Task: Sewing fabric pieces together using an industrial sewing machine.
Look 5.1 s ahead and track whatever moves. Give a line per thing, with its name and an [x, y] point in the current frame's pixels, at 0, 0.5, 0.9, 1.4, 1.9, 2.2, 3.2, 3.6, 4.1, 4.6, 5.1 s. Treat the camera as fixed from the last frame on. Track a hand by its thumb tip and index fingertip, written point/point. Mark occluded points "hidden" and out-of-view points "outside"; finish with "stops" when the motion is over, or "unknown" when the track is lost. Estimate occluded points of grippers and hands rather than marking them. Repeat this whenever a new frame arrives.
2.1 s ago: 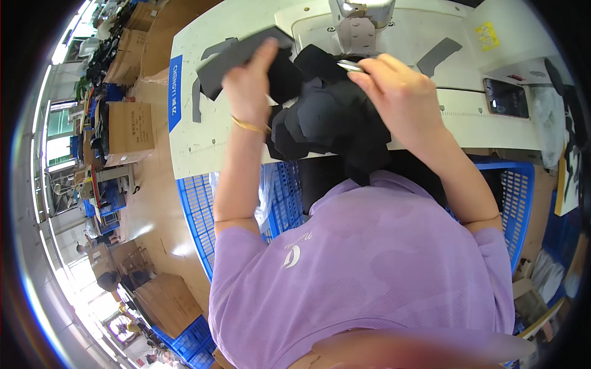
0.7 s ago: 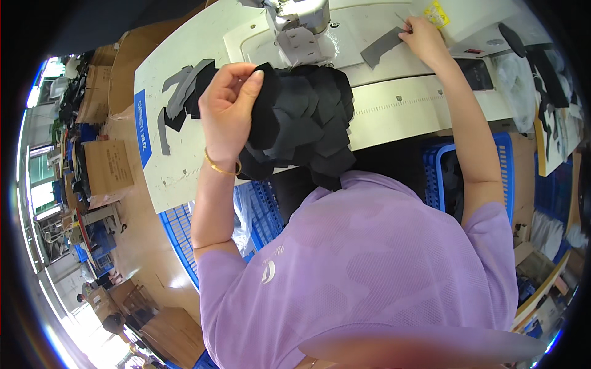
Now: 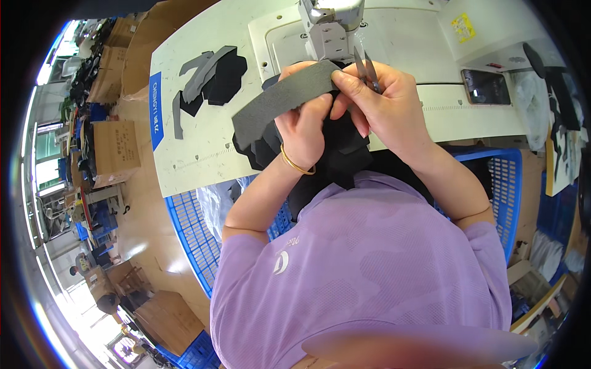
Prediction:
metal thread snips: [367, 72] [372, 84] [379, 77] [379, 84] [375, 90] [368, 53] [360, 15] [356, 15] [354, 21] [342, 36] [343, 45]
black fabric panel: [334, 115] [333, 113] [332, 113] [326, 112] [327, 111] [317, 83] [302, 47] [293, 48] [286, 37] [279, 30] [278, 29]
grey fabric strip: [284, 95] [284, 97] [283, 89] [279, 82] [279, 80] [267, 46] [257, 2] outside outside stops
left hand: [321, 89]/[322, 70] [319, 71]/[322, 69] [317, 69]/[322, 69] [312, 67]/[317, 70] [314, 66]/[317, 65] [304, 36]/[310, 50] [301, 5]/[303, 4] [302, 13]/[306, 12] [296, 5]/outside [273, 2]/outside outside
right hand: [338, 77]/[339, 92] [346, 83]/[354, 87] [344, 86]/[349, 91] [349, 91]/[349, 95] [347, 89]/[349, 94] [338, 56]/[338, 66] [335, 22]/[332, 43] [332, 20]/[329, 45] [328, 27]/[319, 41] [314, 40]/[309, 53] [323, 52]/[316, 64]

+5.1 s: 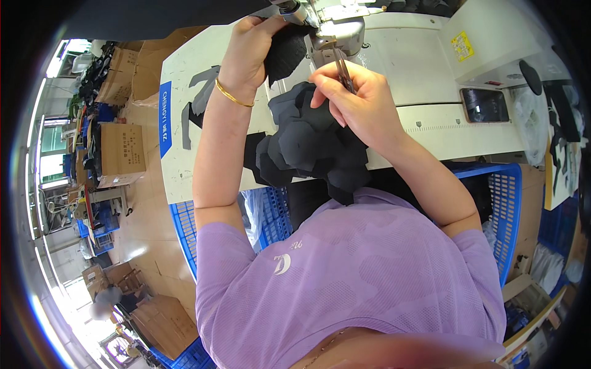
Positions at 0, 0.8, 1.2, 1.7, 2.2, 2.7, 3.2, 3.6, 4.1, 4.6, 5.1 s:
metal thread snips: [344, 71] [323, 102] [334, 106] [409, 116] [420, 87] [430, 58] [438, 31] [455, 60] [445, 29] [434, 4] [440, 82]
black fabric panel: [285, 53] [294, 126] [238, 98] [236, 92] stops
grey fabric strip: [264, 12] [247, 98] [211, 73] [213, 84] stops
bundle of grey fabric strips: hidden hidden hidden hidden [377, 3] [349, 10] [411, 27] [404, 45] [402, 62] [390, 63] [404, 71]
bundle of grey fabric strips: hidden hidden hidden hidden hidden hidden hidden hidden hidden [416, 14] [426, 75]
left hand: [285, 19]/[294, 14] [285, 91]/[282, 90] [228, 72]/[229, 71] [196, 116]/[173, 113] [336, 168]/[320, 120] [331, 165]/[314, 121] [392, 112]/[378, 72] [411, 31]/[408, 41] [400, 43]/[404, 53] [393, 46]/[395, 51] [416, 59]/[393, 59]
right hand: [325, 78]/[319, 88] [320, 113]/[337, 103] [333, 116]/[347, 110] [398, 113]/[401, 110] outside outside [409, 32]/[409, 29] [436, 45]/[438, 40] outside [417, 12]/[424, 5] [428, 80]/[433, 79]

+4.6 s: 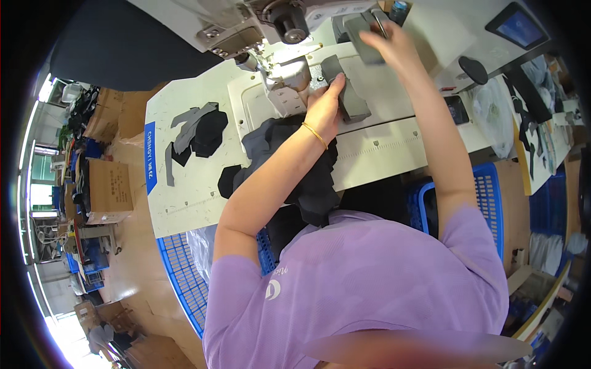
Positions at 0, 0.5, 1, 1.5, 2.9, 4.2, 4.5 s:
metal thread snips: [381, 25] [396, 99] [398, 111] [459, 106] hidden [418, 117] [420, 119]
bundle of grey fabric strips: [344, 89] [362, 95] [374, 107] [388, 141] [357, 109] [377, 87] [380, 88]
bundle of grey fabric strips: [367, 39] [382, 95] [392, 74] [392, 74] [394, 98] [412, 127] [414, 128]
left hand: [345, 73]/[350, 77] [371, 82]/[351, 85] [367, 90]/[375, 95] [395, 140]/[391, 137] [329, 91]/[364, 87] [371, 74]/[350, 56] [383, 86]/[369, 59]
right hand: [365, 36]/[373, 28] [383, 99]/[389, 98] [381, 108]/[387, 98] [445, 109]/[443, 106] [387, 97]/[400, 79] [399, 119]/[403, 111] [400, 121]/[405, 112]

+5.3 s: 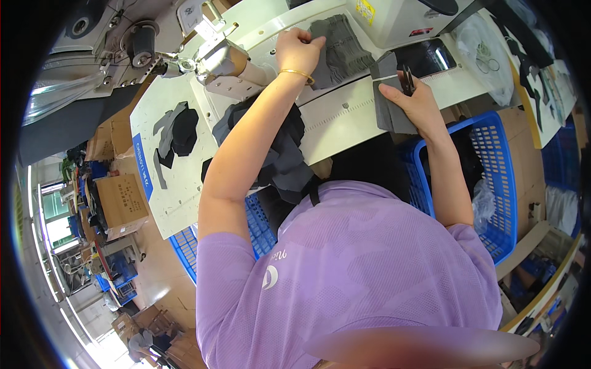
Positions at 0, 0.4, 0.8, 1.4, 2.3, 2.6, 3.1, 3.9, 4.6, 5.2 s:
metal thread snips: [407, 80] [405, 82] [405, 82] [450, 67] [505, 55] [461, 51] hidden hidden [286, 47] [277, 94]
bundle of grey fabric strips: [391, 92] [389, 95] [388, 96] [343, 100] [332, 108] [303, 76] [295, 61] [316, 52] [315, 69] [288, 72]
left hand: [323, 40]/[308, 40] [300, 58]/[275, 42] [313, 68]/[303, 47] [324, 77]/[348, 86] [319, 76]/[344, 101] [283, 55]/[300, 59] [277, 46]/[291, 44] [329, 71]/[308, 44] [320, 98]/[309, 62] [244, 152]/[228, 138]
right hand: [381, 86]/[393, 76] [380, 90]/[392, 78] [380, 90]/[391, 79] [346, 92]/[350, 72] [491, 55]/[493, 57] [443, 39]/[446, 36] [302, 83]/[313, 53] [331, 35]/[316, 24] [286, 49]/[282, 38] [281, 112]/[284, 104]

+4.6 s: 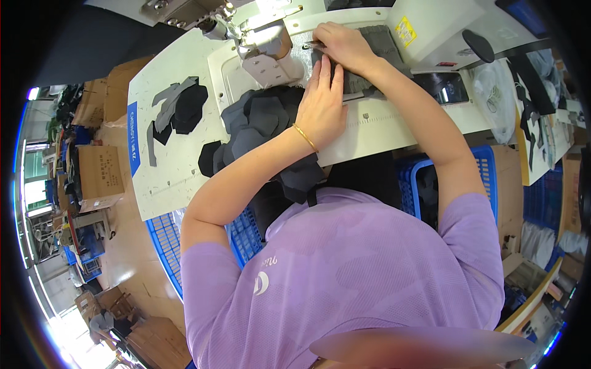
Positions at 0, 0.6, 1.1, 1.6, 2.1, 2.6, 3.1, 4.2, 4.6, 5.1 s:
metal thread snips: [316, 45] [300, 89] [284, 139] [286, 130] [309, 100] [324, 50] [326, 37] [315, 106] [313, 109] [310, 128]
black fabric panel: hidden hidden [263, 143] [225, 138] [268, 132] [265, 140] [256, 147] [267, 148] stops
grey fabric strip: hidden hidden hidden hidden hidden [322, 76] [312, 65] [224, 129] [226, 124] [225, 120]
left hand: [341, 103]/[340, 65] [255, 141]/[243, 122] [275, 148]/[253, 133] [224, 127]/[216, 129] [270, 147]/[250, 130] [259, 116]/[258, 115] [252, 110]/[251, 111] [254, 108]/[256, 106] [253, 110]/[250, 103] [253, 106]/[248, 100]
right hand: [315, 47]/[315, 36] [305, 108]/[309, 100] [282, 133]/[267, 120] [284, 132]/[272, 126] [280, 115]/[285, 117] [322, 54]/[317, 41] [331, 46]/[329, 35] [277, 119]/[283, 120] [275, 120]/[285, 122] [276, 125]/[280, 117]

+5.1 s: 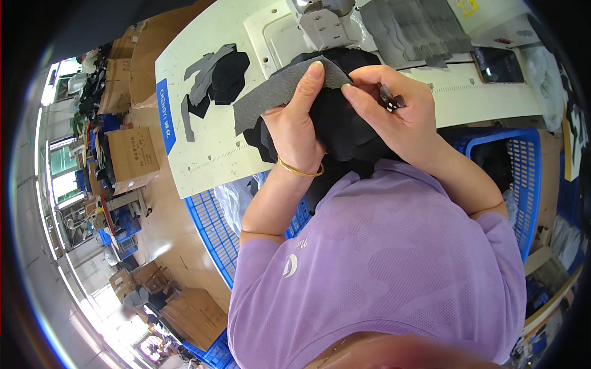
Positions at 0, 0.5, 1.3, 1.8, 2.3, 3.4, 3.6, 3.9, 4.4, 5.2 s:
metal thread snips: [390, 99] [379, 44] [365, 9] [365, 8] [362, 7] [353, 23] [352, 27] [353, 32] [354, 48] [333, 72]
black fabric panel: [332, 118] [308, 82] [291, 51] [289, 47] [280, 48] [266, 26] [266, 27] [269, 26] [254, 69] [304, 111]
grey fabric strip: [282, 87] [258, 41] [246, 10] [243, 8] outside outside outside outside [222, 32] [250, 73]
left hand: [317, 71]/[310, 64] [305, 29]/[301, 31] [287, 2]/outside [286, 1]/outside [288, 5]/outside outside outside outside [263, 27]/[266, 20] [301, 69]/[294, 62]
right hand: [350, 94]/[353, 85] [333, 47]/[333, 54] [321, 11]/[317, 19] [322, 13]/[317, 20] [318, 13]/[315, 23] [310, 34]/[307, 42] [313, 37]/[310, 44] [324, 33]/[312, 37] [342, 54]/[340, 57] [332, 86]/[350, 75]

